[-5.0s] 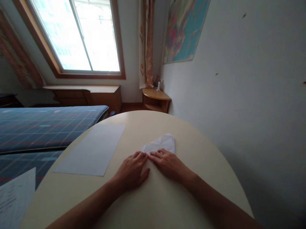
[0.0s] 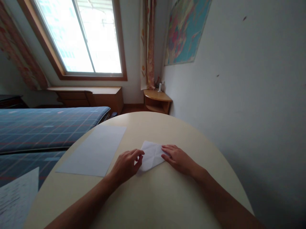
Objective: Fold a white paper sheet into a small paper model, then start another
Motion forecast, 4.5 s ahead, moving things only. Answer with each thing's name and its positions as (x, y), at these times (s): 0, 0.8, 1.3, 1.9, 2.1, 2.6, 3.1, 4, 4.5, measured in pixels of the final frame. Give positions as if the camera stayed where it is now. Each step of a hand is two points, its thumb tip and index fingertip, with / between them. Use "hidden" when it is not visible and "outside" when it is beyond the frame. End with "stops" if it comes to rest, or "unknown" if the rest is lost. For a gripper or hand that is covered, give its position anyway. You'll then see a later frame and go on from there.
folded white paper model: (151, 156) (152, 148) (152, 148) (152, 149) (152, 149) (153, 149) (152, 151) (152, 158) (150, 158)
left hand: (141, 158)/(144, 156) (141, 158)/(142, 149) (138, 152)/(140, 154) (136, 151)/(137, 149) (135, 151)/(137, 148) (144, 162)/(148, 154) (146, 164)/(147, 153) (141, 155)/(142, 146) (142, 157)/(143, 149)
right hand: (162, 156)/(159, 150) (164, 156)/(162, 150) (167, 150)/(164, 150) (169, 149)/(167, 146) (169, 149)/(165, 146) (169, 152)/(162, 151) (159, 165)/(152, 162) (157, 174)/(149, 163) (154, 176)/(146, 164)

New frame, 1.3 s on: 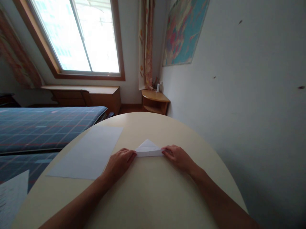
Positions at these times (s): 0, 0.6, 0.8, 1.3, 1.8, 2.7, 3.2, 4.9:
folded white paper model: (149, 149) (149, 151) (148, 151) (149, 150) (148, 152) (148, 160) (146, 160) (150, 161)
left hand: (134, 154)/(136, 156) (132, 153)/(133, 150) (131, 153)/(134, 150) (140, 165)/(144, 156) (142, 166)/(143, 154) (137, 157)/(138, 148) (138, 159)/(139, 151) (144, 161)/(139, 148)
right hand: (163, 151)/(161, 152) (165, 150)/(163, 148) (166, 151)/(162, 148) (166, 154)/(159, 153) (155, 168)/(148, 164) (153, 177)/(145, 165) (150, 179)/(142, 167) unknown

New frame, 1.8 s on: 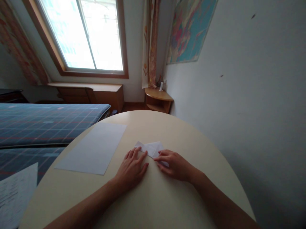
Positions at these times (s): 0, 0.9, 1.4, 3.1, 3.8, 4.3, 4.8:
folded white paper model: (152, 150) (152, 157) (150, 157) (154, 158) (149, 152) (146, 152) (146, 152)
left hand: (146, 164)/(147, 152) (141, 154)/(142, 145) (142, 156)/(143, 149) (147, 158)/(143, 146) (145, 157)/(141, 147) (133, 150)/(131, 140) (129, 146)/(133, 138)
right hand: (159, 165)/(153, 162) (157, 174)/(149, 162) (154, 176)/(146, 164) unknown

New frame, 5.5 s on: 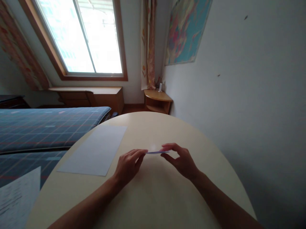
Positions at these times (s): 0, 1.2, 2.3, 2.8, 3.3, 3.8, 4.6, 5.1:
folded white paper model: (157, 152) (170, 191) (171, 189) (170, 189) (173, 191) (174, 196) (174, 196) (175, 200)
left hand: (144, 154)/(148, 152) (150, 164)/(150, 165) (151, 159)/(149, 162) (152, 160)/(150, 161) (154, 162)/(152, 165) (155, 166)/(153, 171) (153, 166)/(152, 170) (151, 173)/(152, 175)
right hand: (162, 155)/(162, 149) (154, 166)/(154, 167) (158, 165)/(153, 166) (157, 165)/(154, 166) (157, 165)/(154, 164) (155, 168)/(155, 170) (156, 168)/(154, 169) (157, 173)/(154, 174)

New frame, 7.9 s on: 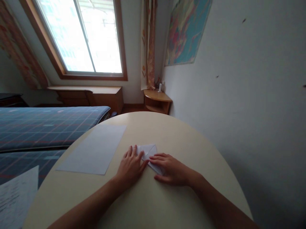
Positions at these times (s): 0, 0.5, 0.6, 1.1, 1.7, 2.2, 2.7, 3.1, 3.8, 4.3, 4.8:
folded white paper model: (149, 154) (149, 160) (150, 161) (150, 166) (154, 151) (158, 149) (160, 148) stops
left hand: (147, 160)/(143, 153) (143, 158)/(146, 151) (144, 160)/(147, 151) (143, 160)/(145, 149) (150, 169)/(153, 166) (145, 162)/(150, 162) (143, 159)/(148, 158) (144, 161)/(148, 157) (145, 160)/(147, 162) (145, 158)/(145, 161) (144, 156)/(142, 158)
right hand: (156, 179)/(148, 162) (155, 186)/(147, 169) (154, 188)/(145, 168) (152, 196)/(144, 162) (152, 177)/(153, 151) (153, 174)/(153, 152) (154, 161)/(150, 155) (156, 157)/(152, 156) (152, 160)/(152, 160) (152, 160)/(153, 159) (153, 162)/(148, 161)

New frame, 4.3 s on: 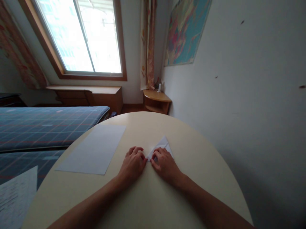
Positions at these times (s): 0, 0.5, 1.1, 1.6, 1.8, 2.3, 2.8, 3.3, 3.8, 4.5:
folded white paper model: (162, 147) (162, 148) (162, 149) (163, 149) (164, 149) (164, 149) (164, 150) (166, 151) (164, 155) (154, 152)
left hand: (145, 158)/(145, 161) (144, 156)/(142, 158) (146, 163)/(149, 159) (144, 158)/(146, 157) (142, 158)/(147, 158) (144, 159)/(146, 160) (143, 157)/(145, 159) (143, 157)/(145, 160) (145, 157)/(145, 158) (143, 154)/(142, 144)
right hand: (152, 160)/(153, 159) (153, 162)/(148, 160) (152, 164)/(146, 156) (149, 166)/(148, 157) (148, 167)/(146, 155) (149, 168)/(150, 160) (147, 169)/(146, 156) (146, 171)/(148, 158) (174, 147)/(169, 141) (167, 152)/(166, 147)

